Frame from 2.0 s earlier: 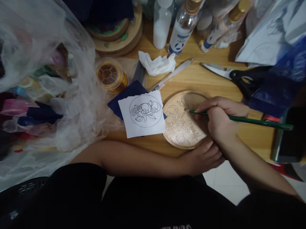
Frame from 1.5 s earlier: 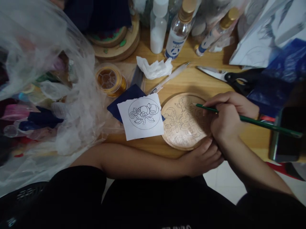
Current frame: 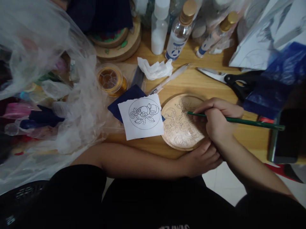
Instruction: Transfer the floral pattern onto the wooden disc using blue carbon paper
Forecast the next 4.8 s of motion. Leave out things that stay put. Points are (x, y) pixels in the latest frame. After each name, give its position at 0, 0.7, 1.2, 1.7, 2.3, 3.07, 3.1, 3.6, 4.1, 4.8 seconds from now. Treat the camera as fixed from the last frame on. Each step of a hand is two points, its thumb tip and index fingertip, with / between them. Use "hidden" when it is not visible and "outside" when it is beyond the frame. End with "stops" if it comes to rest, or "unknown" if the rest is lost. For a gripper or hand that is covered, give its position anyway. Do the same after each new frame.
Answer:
green pencil: (234, 120) (234, 122) (252, 111) (224, 115) (240, 120) (227, 118) (226, 118) (225, 118) (224, 121) (223, 120)
right hand: (206, 111)/(195, 113) (206, 107)/(196, 110) (233, 85)/(232, 83) (207, 106)/(206, 99) (216, 92)/(200, 100) (202, 107)/(191, 109) (202, 107)/(191, 110) (202, 108)/(189, 110) (199, 109)/(187, 111) (196, 108)/(186, 111)

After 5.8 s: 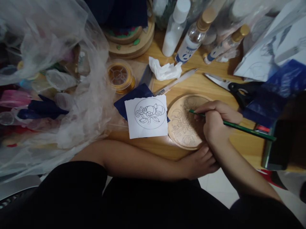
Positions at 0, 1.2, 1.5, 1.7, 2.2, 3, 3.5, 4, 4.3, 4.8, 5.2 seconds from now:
green pencil: (230, 125) (229, 123) (230, 124) (235, 126) (232, 126) (226, 126) stops
right hand: (207, 112)/(195, 113) (206, 111)/(194, 113) (206, 111)/(195, 113) (208, 112)/(196, 113) (207, 112)/(195, 114) (203, 111)/(192, 113) (201, 112)/(191, 114) (203, 112)/(191, 114) (202, 113)/(191, 114) stops

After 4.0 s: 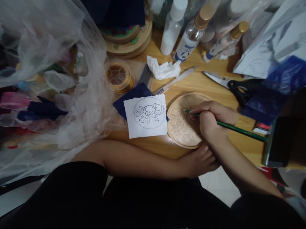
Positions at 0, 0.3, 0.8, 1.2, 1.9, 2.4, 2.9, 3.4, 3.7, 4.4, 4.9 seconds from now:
green pencil: (225, 125) (225, 125) (224, 125) (224, 125) (224, 124) (225, 125) (225, 125) (224, 126) (227, 125) (227, 123) (235, 126)

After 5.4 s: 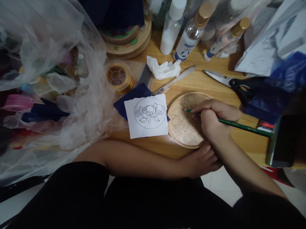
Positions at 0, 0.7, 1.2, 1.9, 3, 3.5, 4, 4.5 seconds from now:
green pencil: (229, 123) (229, 124) (230, 123) (231, 122) (236, 122) (239, 122) (228, 122) (233, 122)
right hand: (203, 109)/(193, 113) (204, 110)/(194, 114) (204, 109)/(193, 113) (206, 109)/(194, 113) (209, 109)/(196, 111) (211, 110)/(197, 110) (203, 110)/(192, 114) (205, 110)/(194, 113)

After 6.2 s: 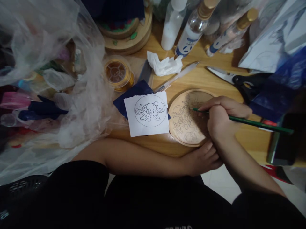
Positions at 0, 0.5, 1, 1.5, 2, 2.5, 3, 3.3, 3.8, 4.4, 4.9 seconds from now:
green pencil: hidden (248, 121) (269, 111) (245, 109) (242, 111) (229, 131) (248, 135) (241, 136) (256, 171) (260, 189) (244, 147)
white paper with floral pattern: (147, 114) (147, 114) (147, 114) (147, 114) (147, 114) (147, 114) (147, 114) (147, 114) (149, 115) (151, 118) (152, 105)
left hand: (215, 161)/(223, 154) (215, 161)/(223, 154) (215, 162)/(223, 152) (218, 163)/(226, 151) (215, 161)/(227, 153) (196, 167)/(214, 171) (171, 165)/(183, 162) (169, 157)/(180, 154) (176, 149)/(174, 130) (162, 137)/(173, 124) (161, 123)/(163, 120)

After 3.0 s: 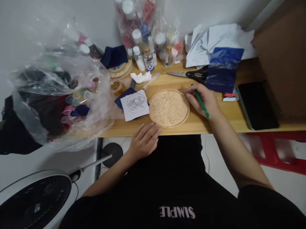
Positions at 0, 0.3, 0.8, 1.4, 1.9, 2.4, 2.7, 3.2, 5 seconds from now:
green pencil: (200, 101) (195, 103) (211, 122) (216, 134) (203, 111) (190, 100) stops
white paper with floral pattern: (135, 106) (135, 106) (135, 105) (134, 104) (130, 92) (158, 86) (170, 73) (174, 60) (230, 15)
left hand: (155, 138)/(161, 131) (155, 134)/(159, 127) (157, 125)/(149, 108) (144, 115)/(144, 101) (135, 100)/(137, 99) (159, 100)/(164, 96) (164, 82)/(164, 73) (158, 61)/(187, 72) (141, 84)/(144, 86)
right hand: (187, 96)/(185, 93) (185, 97)/(180, 95) (196, 113)/(189, 108) (196, 120)/(191, 117) (193, 100)/(189, 103) (191, 89)/(183, 93) (180, 80)/(185, 91) (159, 97)/(154, 97) (245, 23)/(237, 35)

